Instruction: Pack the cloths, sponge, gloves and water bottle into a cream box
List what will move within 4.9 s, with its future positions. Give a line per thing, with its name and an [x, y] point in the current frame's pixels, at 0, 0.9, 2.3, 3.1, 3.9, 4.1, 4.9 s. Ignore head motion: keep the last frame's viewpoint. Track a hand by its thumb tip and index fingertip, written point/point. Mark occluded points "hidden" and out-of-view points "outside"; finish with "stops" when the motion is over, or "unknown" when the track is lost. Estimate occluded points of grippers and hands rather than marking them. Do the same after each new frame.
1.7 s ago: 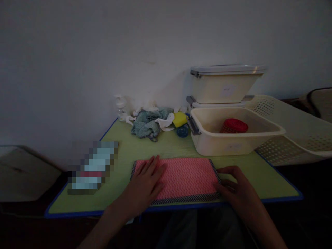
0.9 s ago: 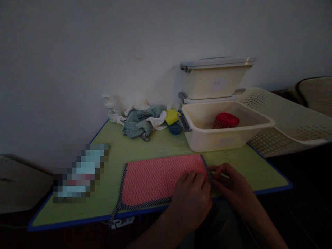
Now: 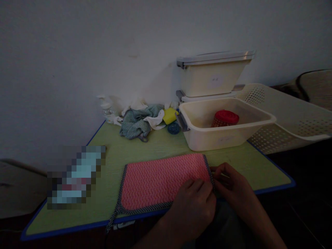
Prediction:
pink cloth with checkered trim: [165, 181] [166, 181] [170, 177] [172, 178] [144, 162] [143, 158] [147, 155]
left hand: [211, 198]/[211, 202] [207, 194]/[215, 200] [204, 182]/[210, 187] [191, 185]/[186, 160] [152, 169]/[144, 149] [137, 193]/[141, 167] [136, 181]/[143, 176]
right hand: [209, 177]/[217, 177] [199, 163]/[195, 155] [217, 158]/[214, 155] [198, 185]/[204, 155] [180, 151]/[168, 147] [172, 139]/[164, 138] [152, 160]/[145, 166]

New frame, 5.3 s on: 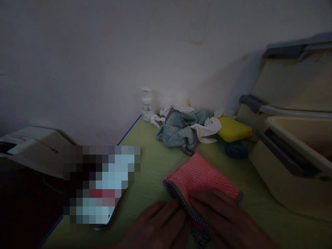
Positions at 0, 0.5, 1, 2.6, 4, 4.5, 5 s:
pink cloth with checkered trim: [201, 188] [203, 189] [204, 192] [196, 211] [212, 205] [208, 195] [205, 190]
left hand: [184, 228]/[189, 222] [162, 205]/[182, 191] [161, 201]/[178, 189] [171, 209]/[174, 197] [220, 230]/[207, 199] [223, 199]/[214, 169] [215, 245]/[214, 227]
right hand: [200, 209]/[180, 203] [210, 215]/[184, 206] [220, 219]/[197, 213] [243, 245]/[211, 235] [224, 198]/[208, 171] [239, 204]/[223, 193] [236, 239]/[237, 244]

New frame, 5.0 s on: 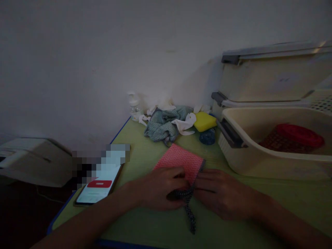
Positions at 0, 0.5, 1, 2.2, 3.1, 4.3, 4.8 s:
pink cloth with checkered trim: [179, 169] [180, 168] [181, 168] [181, 166] [182, 167] [183, 177] [183, 177]
left hand: [185, 203]/[186, 193] [181, 190]/[181, 191] [173, 180]/[178, 182] [172, 168]/[177, 161] [178, 192]/[178, 196] [186, 193]/[192, 170] [190, 218]/[195, 173]
right hand: [195, 194]/[200, 200] [193, 196]/[199, 203] [185, 195]/[179, 197] [182, 187]/[174, 188] [186, 190]/[188, 200] [198, 198]/[193, 198] [201, 201]/[194, 201]

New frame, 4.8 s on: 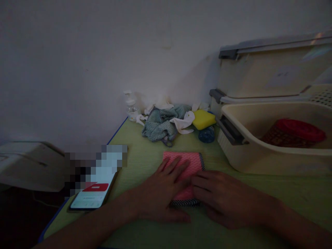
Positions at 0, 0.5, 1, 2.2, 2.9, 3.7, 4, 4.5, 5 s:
pink cloth with checkered trim: [183, 177] [184, 170] [186, 162] [187, 173] [186, 174] [190, 174] [188, 174] [189, 168] [187, 155]
left hand: [191, 220]/[195, 172] [175, 194]/[189, 173] [170, 167]/[178, 166] [171, 160]/[174, 164] [171, 163]/[177, 164] [168, 177]/[179, 164] [172, 180]/[178, 165] [172, 171]/[179, 165] [178, 153]/[177, 155]
right hand: [201, 201]/[195, 201] [206, 183]/[199, 182] [202, 167]/[197, 167] [197, 161]/[191, 163] [194, 164]/[190, 166] [194, 164]/[191, 165] [195, 167]/[189, 163] [202, 168]/[190, 161] [198, 148]/[192, 147]

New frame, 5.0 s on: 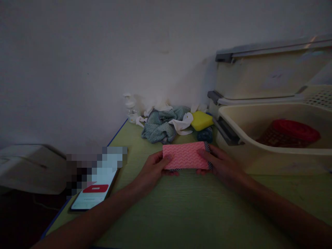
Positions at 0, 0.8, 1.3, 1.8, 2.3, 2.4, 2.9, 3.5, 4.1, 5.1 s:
pink cloth with checkered trim: [186, 156] [186, 152] [185, 153] [187, 151] [187, 149] [187, 149] [185, 158] [185, 157] [183, 151] [189, 155]
left hand: [176, 153]/[176, 156] [169, 153]/[164, 153] [169, 156]/[163, 156] [171, 157]/[165, 156] [171, 159]/[165, 158] [172, 161]/[168, 154] [170, 153]/[178, 150] [168, 151]/[176, 150] [183, 166]/[183, 155] [189, 177]/[189, 168]
right hand: [196, 149]/[190, 148] [196, 152]/[190, 147] [196, 152]/[190, 147] [195, 158]/[192, 146] [196, 156]/[196, 146] [196, 156]/[196, 147] [195, 161]/[192, 146] [197, 161]/[194, 151] [200, 153]/[203, 128] [190, 171]/[186, 139]

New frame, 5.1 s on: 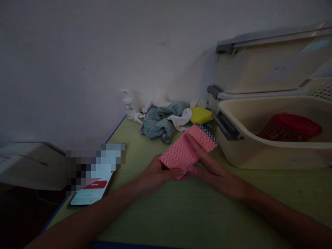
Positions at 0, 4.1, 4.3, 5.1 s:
pink cloth with checkered trim: [188, 151] [261, 133] stops
open cream box with grey latches: [279, 133] [279, 133] [279, 133] [273, 138]
left hand: [187, 172]/[188, 164] [195, 193]/[193, 184] [197, 194]/[194, 184] [251, 168]/[224, 134]
right hand: [189, 166]/[185, 134] [238, 128]/[239, 126] [288, 110]/[280, 109] outside/[320, 120]

